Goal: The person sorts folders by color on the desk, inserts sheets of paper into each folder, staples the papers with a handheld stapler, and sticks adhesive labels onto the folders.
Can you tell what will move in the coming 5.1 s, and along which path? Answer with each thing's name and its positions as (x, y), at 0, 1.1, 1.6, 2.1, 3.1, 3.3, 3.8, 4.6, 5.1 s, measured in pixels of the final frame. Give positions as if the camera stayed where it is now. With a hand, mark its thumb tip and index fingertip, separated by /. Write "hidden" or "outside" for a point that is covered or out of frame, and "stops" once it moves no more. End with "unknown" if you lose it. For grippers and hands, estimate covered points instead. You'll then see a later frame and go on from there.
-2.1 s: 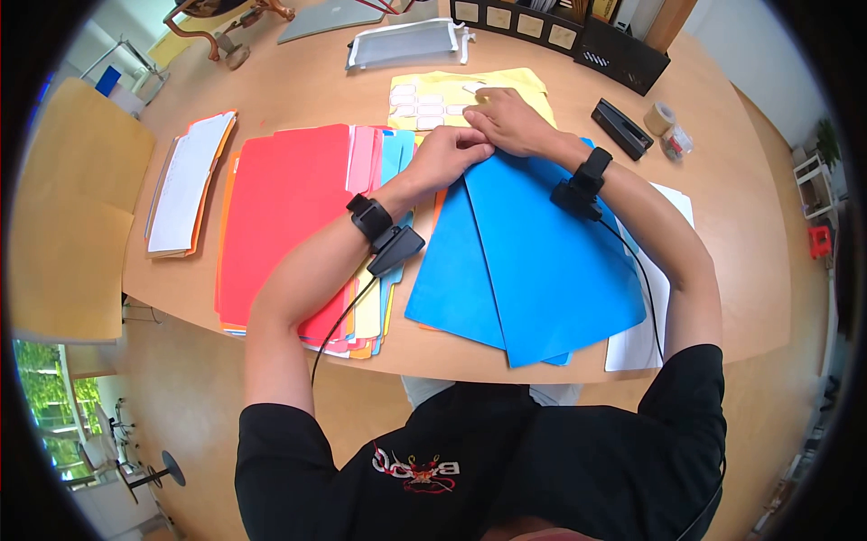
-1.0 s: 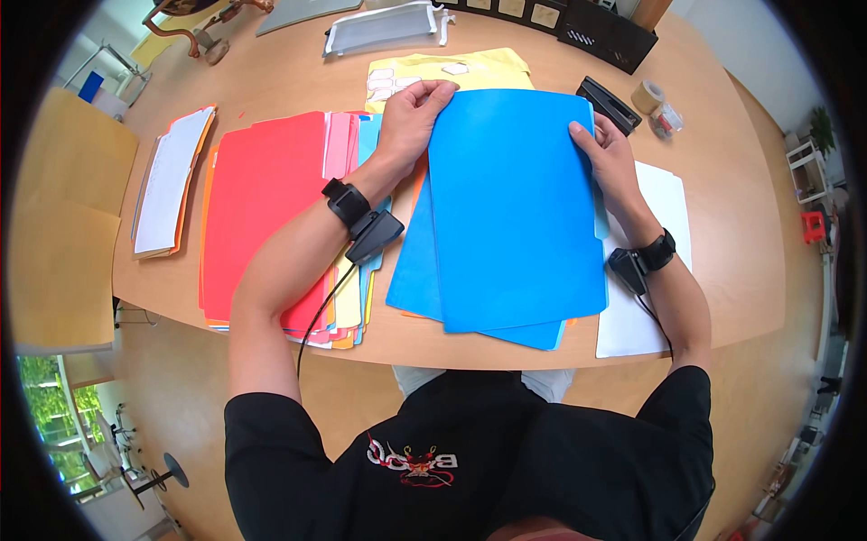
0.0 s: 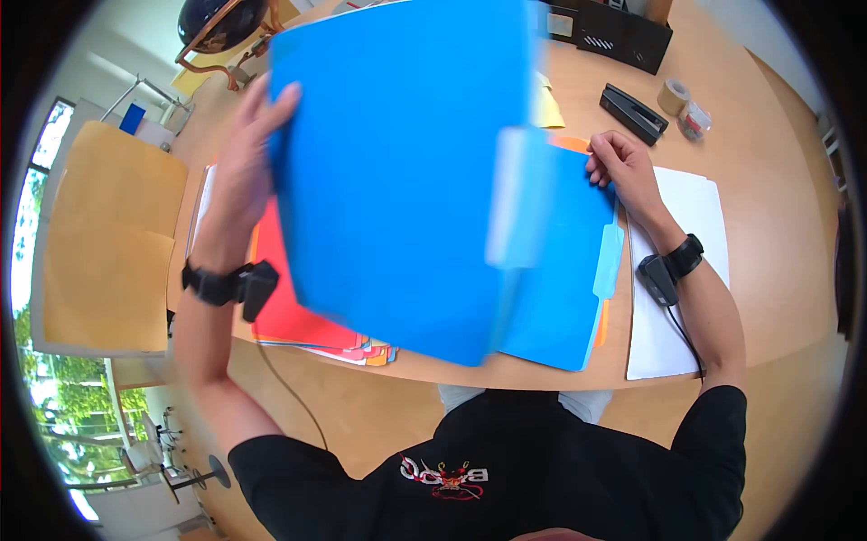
blue folder: (400, 169) (310, 241) stops
blue folder: (558, 257) (523, 248) (540, 227) (541, 237) (545, 242) (538, 257) (517, 256) (526, 254) (448, 253)
white paper sheet: (677, 270) (677, 270) (677, 270) (677, 270) (677, 270) (677, 270) (677, 270) (698, 237) (555, 258)
left hand: (295, 80)/(301, 68) (484, 148)/(463, 145) (485, 126)/(480, 120) (498, 139)/(496, 118) (477, 122)/(487, 131) (459, 120)/(471, 129) (458, 127)/(462, 131) (447, 125)/(459, 128) (424, 146)/(426, 143)
right hand: (596, 138)/(588, 154) (583, 148)/(580, 160) (617, 124)/(610, 121) (606, 137)/(601, 122) (591, 142)/(589, 132) (622, 121)/(619, 120) (652, 185)/(652, 166) (695, 137)/(704, 137) (518, 158)/(526, 147)

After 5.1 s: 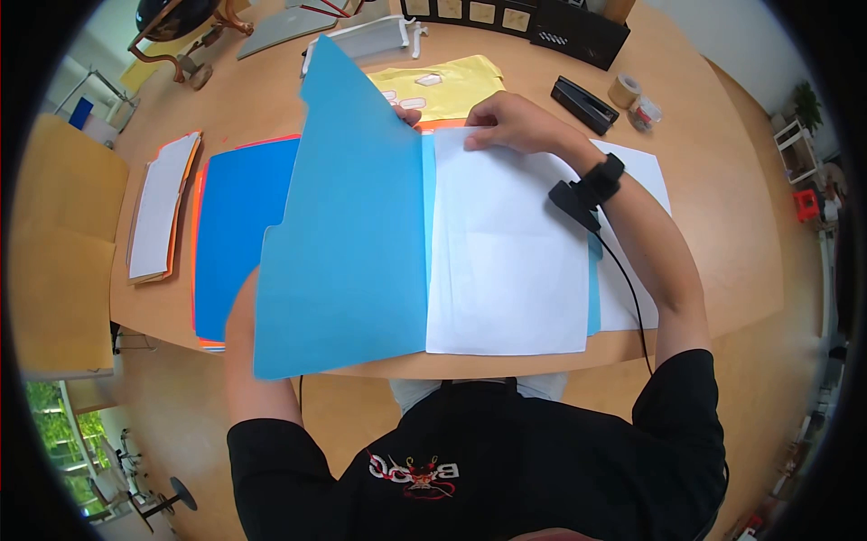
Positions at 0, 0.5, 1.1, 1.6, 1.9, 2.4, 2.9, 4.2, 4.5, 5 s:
blue folder: (400, 241) (393, 243) (396, 242) (397, 239) (512, 234) (511, 251) (501, 242) (513, 200) (416, 178) (250, 246)
black stapler: (584, 105) (584, 105) (533, 79) (506, 69) (577, 88) (585, 102) stops
left hand: (376, 130)/(378, 127) (429, 69)/(432, 70) (457, 40)/(462, 44) (414, 101)/(428, 106) (431, 101)/(441, 114) (458, 148)/(446, 127) (437, 130)/(435, 127) (443, 99)/(443, 90) (256, 49)/(277, 46) (210, 189)/(196, 189)
right hand: (471, 144)/(478, 133) (471, 116)/(478, 92) (528, 93)/(541, 78) (495, 84)/(513, 76) (569, 99)/(586, 95) (491, 81)/(496, 66) (423, 109)/(440, 111) (608, 125)/(578, 141) (577, 141)/(577, 132) (558, 154)/(562, 136)

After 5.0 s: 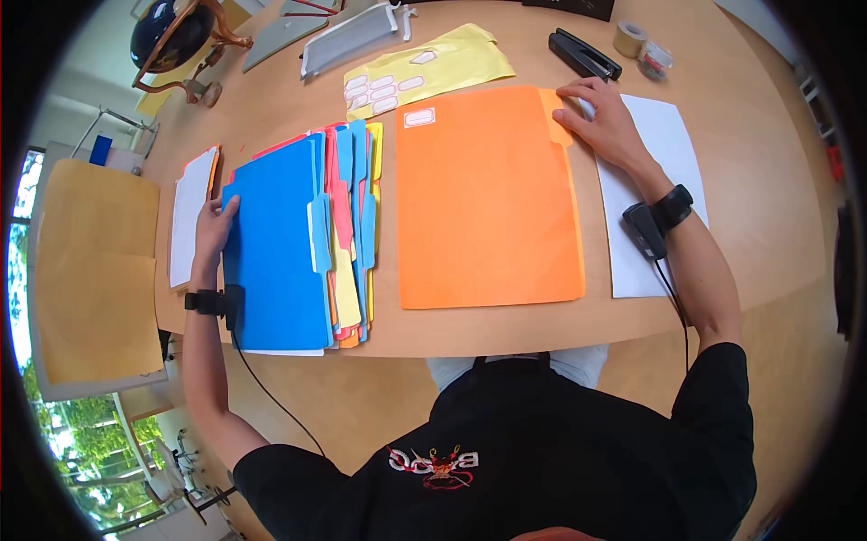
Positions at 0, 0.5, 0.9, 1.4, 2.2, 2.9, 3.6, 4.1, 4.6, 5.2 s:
blue folder: (278, 243) (254, 233) stops
orange folder: (488, 200) (488, 200) (500, 204) (528, 197) (463, 224) (429, 231) stops
white paper sheet: (650, 200) (650, 200) (650, 200) (650, 200) (636, 200) (557, 221) (535, 230) stops
black stapler: (584, 57) (584, 57) (584, 57) (584, 57) (584, 57) (584, 57) (584, 57) (570, 44) (493, 37) (566, 49)
left hand: (233, 197)/(221, 199) (422, 146)/(426, 107) (455, 156)/(454, 96) (416, 109)/(426, 103) (370, 103)/(383, 111) (366, 114)/(389, 109) (364, 111)/(398, 109) (368, 106)/(398, 108) (371, 104)/(404, 111) (407, 108)/(428, 114)
right hand: (561, 114)/(564, 94) (559, 116)/(552, 102) (559, 118)/(553, 107) (591, 98)/(592, 89) (586, 96)/(589, 92) (504, 95)/(505, 89) (474, 170)/(470, 129) (539, 50)/(545, 23) (494, 54)/(508, 36) (567, 57)/(581, 45)

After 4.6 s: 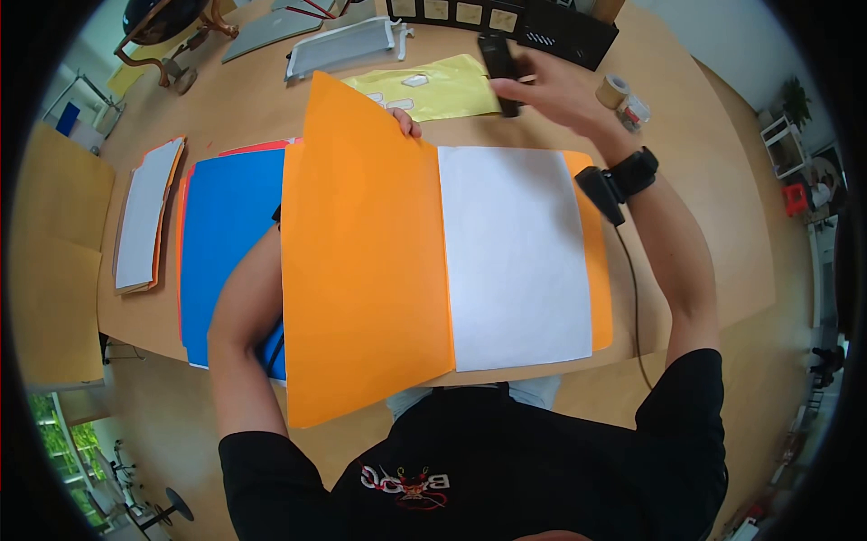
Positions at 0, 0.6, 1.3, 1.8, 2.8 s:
orange folder: (406, 257) (411, 261) (497, 238) (503, 248) (310, 182)
white paper sheet: (515, 257) (515, 257) (575, 326) (573, 335) hidden
black stapler: (500, 74) (560, 95) (560, 99) (570, 102) (570, 102)
left hand: (370, 120)/(399, 133) (411, 130)/(427, 140) (435, 147)/(432, 141) (433, 158)/(428, 149) (217, 81)/(229, 79)
right hand: (499, 91)/(511, 75) (558, 102)/(571, 93) (555, 101)/(569, 88) (426, 116)/(413, 107) (390, 103)/(438, 36)

